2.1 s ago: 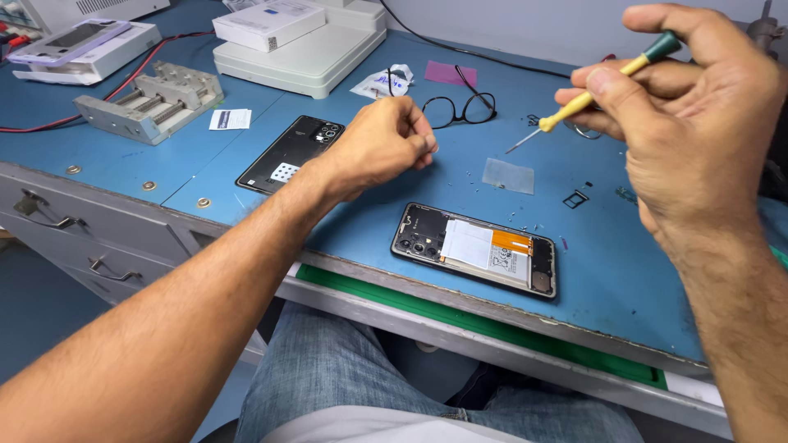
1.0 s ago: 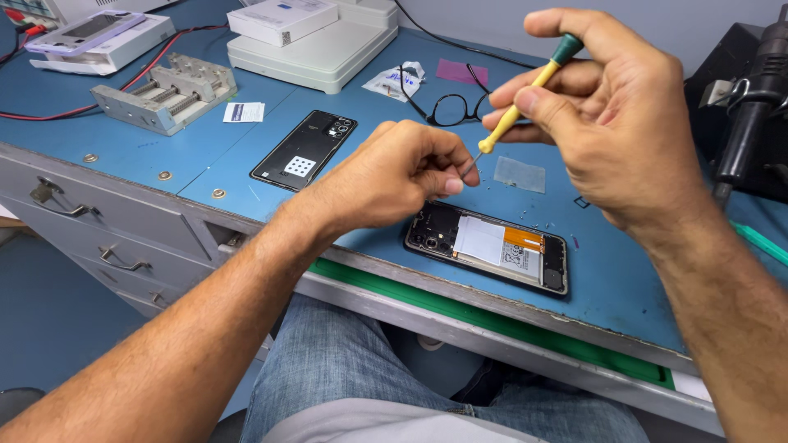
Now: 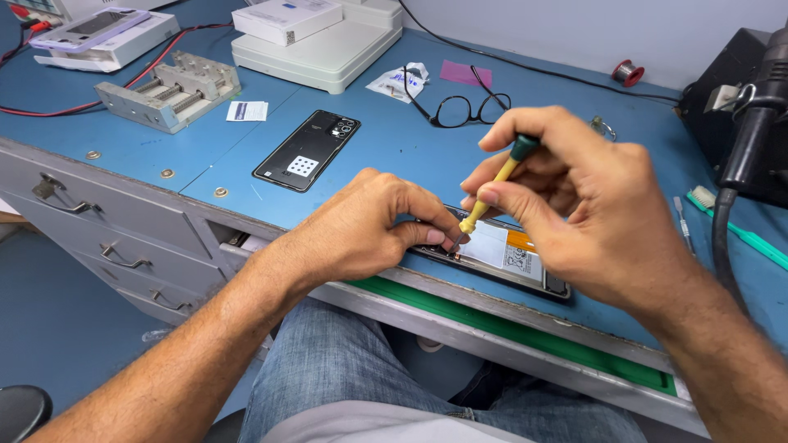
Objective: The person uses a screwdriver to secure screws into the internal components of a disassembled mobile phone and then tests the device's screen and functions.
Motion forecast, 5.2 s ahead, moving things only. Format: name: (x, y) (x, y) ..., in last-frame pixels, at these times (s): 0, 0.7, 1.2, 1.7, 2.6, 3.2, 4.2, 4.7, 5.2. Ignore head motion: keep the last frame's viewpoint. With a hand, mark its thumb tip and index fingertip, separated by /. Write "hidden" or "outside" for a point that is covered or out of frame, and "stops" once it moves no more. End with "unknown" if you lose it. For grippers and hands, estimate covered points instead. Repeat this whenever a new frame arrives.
yellow screwdriver with green cap: (490, 194) (485, 188) (482, 188) (484, 187) (554, 90) (532, 114) (496, 164) (493, 168) (491, 171)
left hand: (449, 240)/(462, 239) (449, 169)/(457, 150) (469, 174)/(465, 161) (430, 131)/(436, 130) (469, 173)/(489, 168) (476, 186)/(488, 186) (449, 188)/(468, 177) (490, 168)/(489, 146) (484, 144)/(495, 134)
right hand: (492, 187)/(491, 147) (459, 195)/(465, 126) (475, 171)/(472, 106) (484, 174)/(476, 105) (575, 64)/(590, 1) (535, 87)/(543, 32) (499, 132)/(489, 92) (490, 154)/(481, 87) (487, 152)/(483, 97)

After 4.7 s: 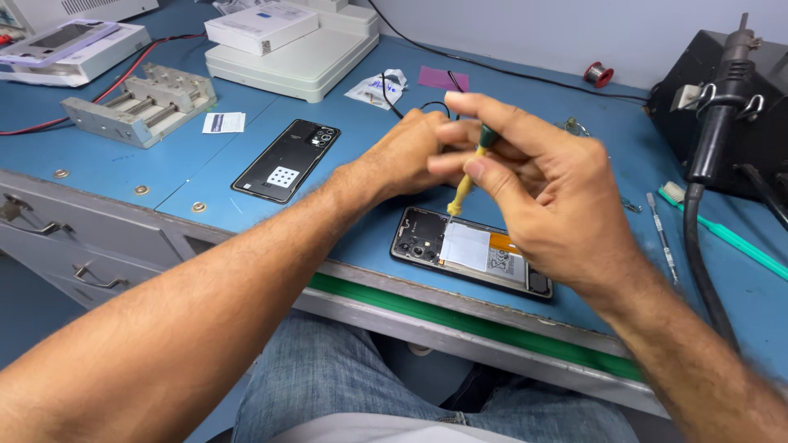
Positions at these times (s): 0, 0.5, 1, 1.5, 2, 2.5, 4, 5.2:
yellow screwdriver with green cap: (468, 178) (467, 180) (501, 140) (467, 107) (430, 142) (426, 149) (454, 139) (490, 86)
left hand: (469, 175)/(467, 153) (461, 152)/(472, 141) (429, 187)/(441, 180) (416, 180)/(431, 177) (405, 194)/(417, 184) (407, 194)/(416, 179) (420, 211)/(419, 166) (425, 156)/(440, 146)
right hand: (464, 165)/(453, 99) (462, 161)/(455, 107) (497, 106)/(505, 47) (471, 83)/(475, 22) (434, 123)/(421, 90) (415, 120)/(411, 83) (457, 107)/(445, 48) (505, 48)/(509, 7)

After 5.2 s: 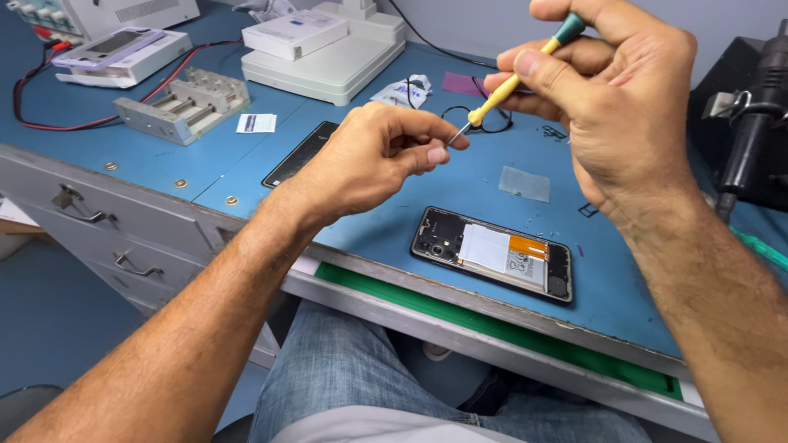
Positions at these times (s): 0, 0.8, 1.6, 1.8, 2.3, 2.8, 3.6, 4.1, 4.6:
yellow screwdriver with green cap: (512, 84) (470, 147) (453, 164) (450, 165) (452, 163) (456, 160) (773, 71) (782, 114) (559, 89)
left hand: (446, 153)/(461, 143) (434, 209)/(442, 195) (416, 209)/(434, 201) (426, 209)/(435, 193) (439, 209)/(438, 145) (440, 279)/(430, 132) (508, 204)/(528, 178) (529, 214)/(539, 206) (478, 158)/(495, 170)
right hand: (528, 47)/(532, 7) (477, 129)/(465, 87) (458, 148)/(444, 106) (441, 160)/(444, 115) (440, 148)/(442, 98) (448, 136)/(442, 81) outside outside (575, 47)/(581, 9)

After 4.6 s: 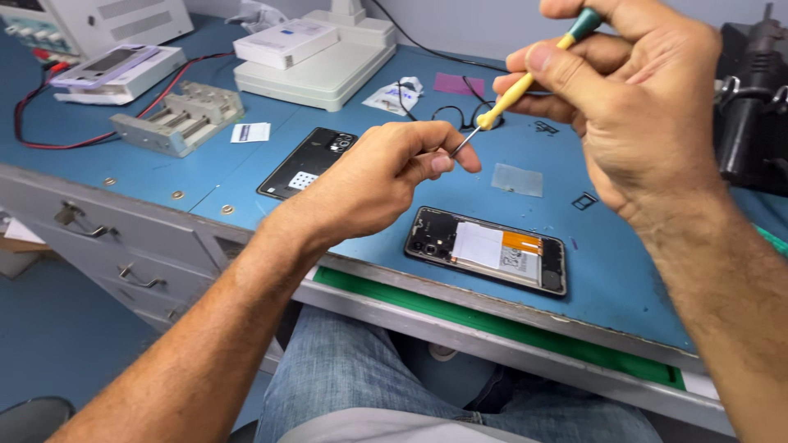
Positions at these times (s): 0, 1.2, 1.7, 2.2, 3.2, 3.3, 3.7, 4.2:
yellow screwdriver with green cap: (523, 84) (421, 178) (415, 178) (411, 177) (657, 98) (646, 101) (525, 79) (459, 116)
left hand: (454, 156)/(472, 166) (374, 221)/(415, 218) (418, 267)/(394, 147) (405, 269)/(401, 159) (468, 168)/(476, 163) (471, 159)/(480, 154) (461, 155)/(470, 147) (410, 193)/(426, 185)
right hand: (534, 41)/(538, 4) (424, 157)/(405, 132) (403, 159)/(393, 109) (400, 160)/(379, 98) (680, 69)/(704, 12) (670, 69)/(687, 14) (542, 38)/(547, 3) (466, 81)/(462, 34)

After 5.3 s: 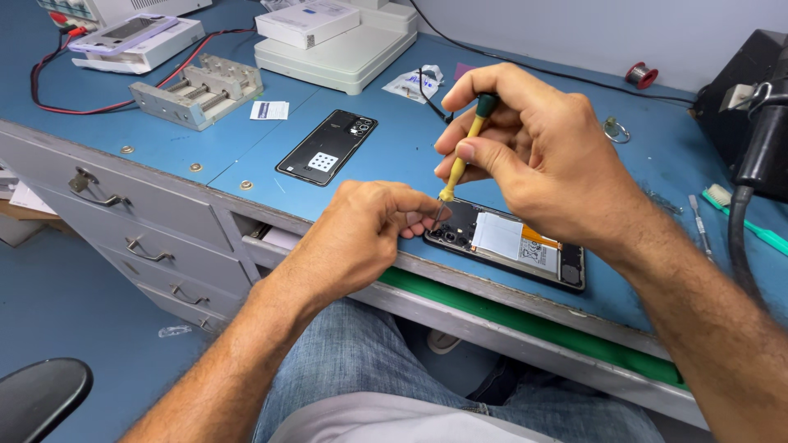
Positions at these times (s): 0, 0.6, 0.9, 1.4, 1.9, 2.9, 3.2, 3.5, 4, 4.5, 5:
yellow screwdriver with green cap: (462, 160) (450, 170) (450, 167) (456, 168) (467, 174) (680, 88) (600, 102) (561, 93) (515, 113) (478, 158) (475, 167)
left hand: (394, 220)/(444, 206) (441, 252)/(432, 172) (437, 256)/(425, 193) (442, 254)/(434, 183) (434, 222)/(453, 168) (565, 146)/(582, 136) (508, 167)/(521, 162) (483, 165)/(490, 167) (462, 191)/(474, 189) (444, 210)/(464, 208) (444, 213)/(461, 211)
right hand: (469, 139)/(450, 108) (436, 152)/(428, 92) (447, 147)/(429, 90) (447, 152)/(426, 81) (466, 141)/(453, 80) (713, 51)/(732, 16) (621, 62)/(626, 28) (582, 54)/(584, 5) (524, 77)/(511, 44) (487, 136)/(467, 106) (483, 145)/(463, 114)

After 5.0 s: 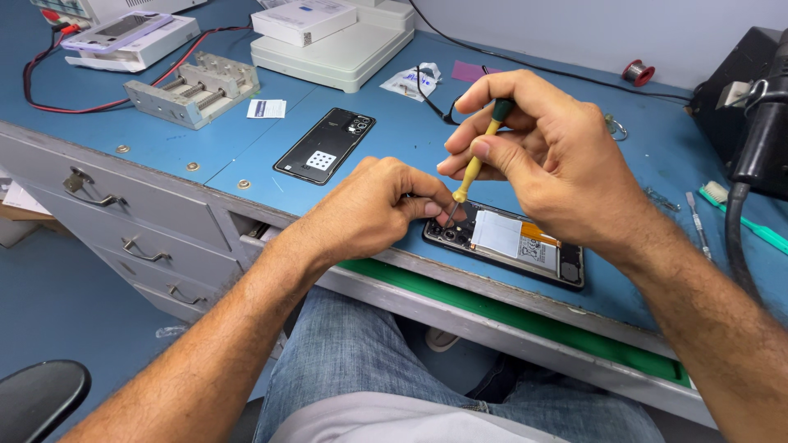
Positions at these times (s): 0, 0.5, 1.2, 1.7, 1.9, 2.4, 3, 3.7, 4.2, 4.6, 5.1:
yellow screwdriver with green cap: (475, 164) (475, 162) (466, 164) (468, 157) (473, 162) (771, 76) (754, 117) (749, 114) (762, 183) (754, 170) (707, 128)
left hand: (444, 210)/(461, 208) (442, 209)/(459, 208) (422, 183)/(443, 163) (429, 177)/(445, 154) (465, 164)/(465, 154) (557, 214)/(578, 199) (566, 194)/(572, 194) (597, 154)/(626, 155) (612, 192)/(642, 196) (601, 186)/(629, 186) (600, 193)/(606, 172)
right hand: (483, 141)/(463, 110) (481, 140)/(464, 110) (453, 148)/(449, 82) (463, 133)/(448, 72) (474, 138)/(465, 77) outside/(781, 48) outside outside outside outside (736, 92)/(728, 57)

